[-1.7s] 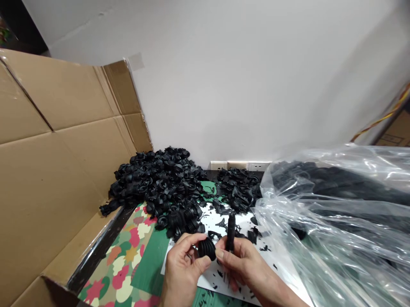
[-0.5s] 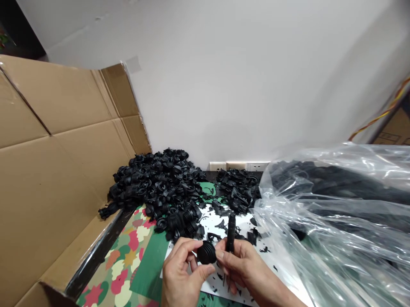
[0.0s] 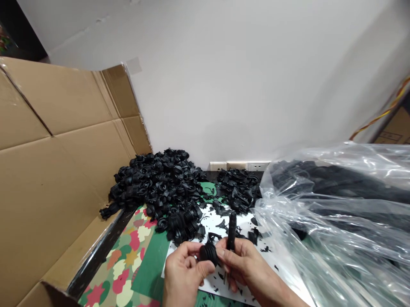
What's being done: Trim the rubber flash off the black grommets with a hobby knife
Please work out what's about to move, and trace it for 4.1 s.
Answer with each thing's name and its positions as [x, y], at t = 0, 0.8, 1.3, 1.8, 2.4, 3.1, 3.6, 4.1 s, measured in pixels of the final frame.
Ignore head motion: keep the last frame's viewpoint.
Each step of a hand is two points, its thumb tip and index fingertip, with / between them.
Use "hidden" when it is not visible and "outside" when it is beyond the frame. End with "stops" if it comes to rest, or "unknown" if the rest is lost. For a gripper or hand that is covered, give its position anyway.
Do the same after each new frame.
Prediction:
left hand: [213, 260]/[205, 251] [212, 253]/[206, 238] [210, 251]/[203, 240] [208, 239]/[207, 246] [214, 263]/[211, 240] [212, 261]/[206, 242] [209, 256]/[207, 240] [210, 255]/[209, 244]
right hand: [212, 245]/[220, 259] [215, 243]/[224, 257] [217, 240]/[225, 255] [215, 240]/[222, 254] [214, 250]/[220, 257] [215, 246]/[221, 256] [218, 244]/[230, 260] [218, 246]/[231, 263]

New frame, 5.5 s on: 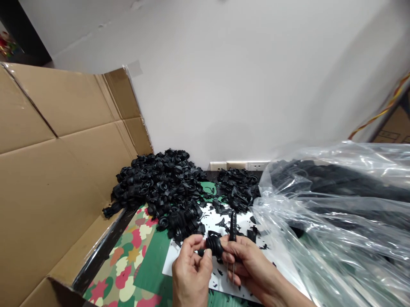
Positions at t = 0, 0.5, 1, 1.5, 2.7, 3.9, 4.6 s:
black hobby knife: [233, 235] [234, 234] [233, 234] [232, 234] [233, 233] [251, 246] [262, 227]
black ribbed rubber grommet: [213, 246] [213, 247] [214, 245] [213, 249] [209, 253] stops
left hand: [209, 246]/[204, 241] [203, 245]/[207, 254] [206, 246]/[210, 236] [216, 255]/[214, 244] [211, 251]/[215, 250] stops
right hand: [217, 240]/[228, 254] [218, 243]/[227, 253] [216, 238]/[227, 254] [216, 240]/[226, 257] [216, 237]/[225, 254] [220, 249]/[222, 249] [232, 228]/[233, 231]

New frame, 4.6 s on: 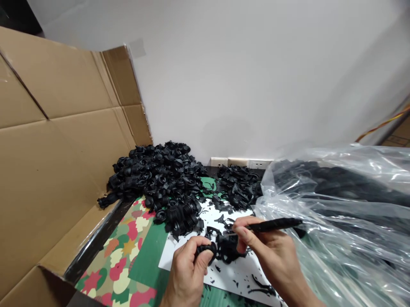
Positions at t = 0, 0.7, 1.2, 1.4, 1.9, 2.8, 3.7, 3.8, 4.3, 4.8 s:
black hobby knife: [268, 226] [253, 240] [232, 287] [232, 286] [260, 229] [230, 233] [228, 232] [228, 232] [237, 229] [224, 238]
black ribbed rubber grommet: [206, 252] [206, 251] [207, 251] [205, 248] [203, 248] [206, 245] [205, 244] [204, 244] [202, 244] [204, 247]
left hand: [209, 248]/[212, 248] [207, 247]/[211, 251] [208, 249]/[214, 252] [211, 244]/[214, 250] [203, 243]/[208, 245] [206, 245]/[208, 238] [204, 242]/[207, 236] [204, 241]/[207, 237] [200, 241]/[205, 237] [201, 243]/[209, 242]
right hand: [236, 225]/[235, 228] [224, 245]/[223, 245] [221, 265]/[211, 265] [222, 263]/[211, 258] [230, 231]/[229, 235] [215, 241]/[220, 252] [212, 239]/[218, 251] [212, 239]/[217, 251] [219, 236]/[216, 243] [217, 240]/[213, 251]

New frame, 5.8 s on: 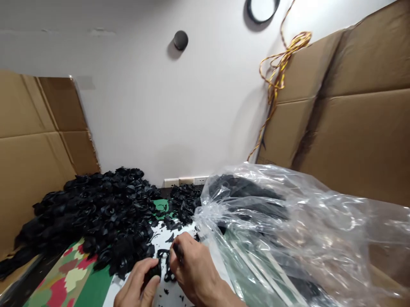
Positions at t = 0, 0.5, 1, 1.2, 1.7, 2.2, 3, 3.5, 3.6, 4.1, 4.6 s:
black hobby knife: [177, 252] [296, 256] [272, 247] [265, 245] [220, 234] [227, 228] [227, 243] [235, 233] [235, 234] [232, 236] [220, 249]
black ribbed rubber grommet: [224, 262] [261, 251] hidden hidden hidden hidden hidden hidden hidden hidden hidden
clear plastic bag of black parts: [288, 232] [288, 232] [288, 232] [288, 232] [288, 232] [251, 218] [244, 218] [241, 220] [240, 220] [227, 226] [215, 229]
right hand: [178, 251]/[175, 258] [270, 249]/[262, 257] unknown

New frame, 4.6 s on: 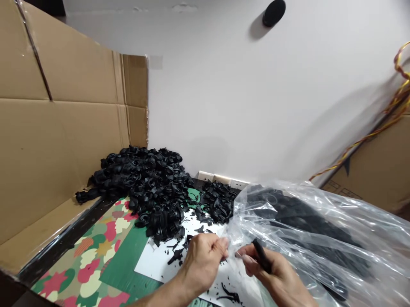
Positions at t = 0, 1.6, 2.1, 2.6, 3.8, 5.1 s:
black hobby knife: [262, 256] [270, 263] [228, 253] [185, 243] [211, 203] [205, 233]
black ribbed rubber grommet with flash: [167, 224] [167, 224] [167, 224] hidden [170, 218] [185, 234]
clear plastic bag of black parts: [315, 243] [311, 241] [290, 228] stops
clump of black rubber trimmings: [214, 252] [214, 252] [221, 234] hidden hidden hidden
left hand: [226, 236]/[224, 257] [199, 276]/[197, 285] [229, 229]/[228, 224] [227, 193]/[227, 190] [169, 217]/[165, 216] [184, 228]/[183, 221]
right hand: [241, 253]/[239, 264] [267, 261]/[267, 249] unknown

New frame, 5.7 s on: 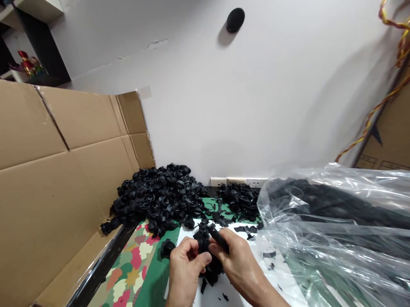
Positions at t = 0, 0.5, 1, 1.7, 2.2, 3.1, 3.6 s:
black hobby knife: [218, 239] [221, 261] [212, 253] [225, 230] [221, 242] [215, 241] [215, 242]
black ribbed rubber grommet with flash: [206, 247] [211, 255] [204, 256] [197, 241] [210, 251] [197, 244] [198, 247]
left hand: [208, 252]/[201, 257] [210, 260]/[214, 262] [203, 263]/[202, 275] [182, 236]/[182, 239] [205, 242]/[210, 244] [196, 235]/[197, 244] [199, 236]/[200, 246]
right hand: [215, 243]/[214, 248] [225, 260]/[218, 264] [217, 260]/[211, 260] [220, 230]/[217, 232] [215, 240]/[214, 245] [202, 241]/[199, 239] [204, 240]/[209, 252]

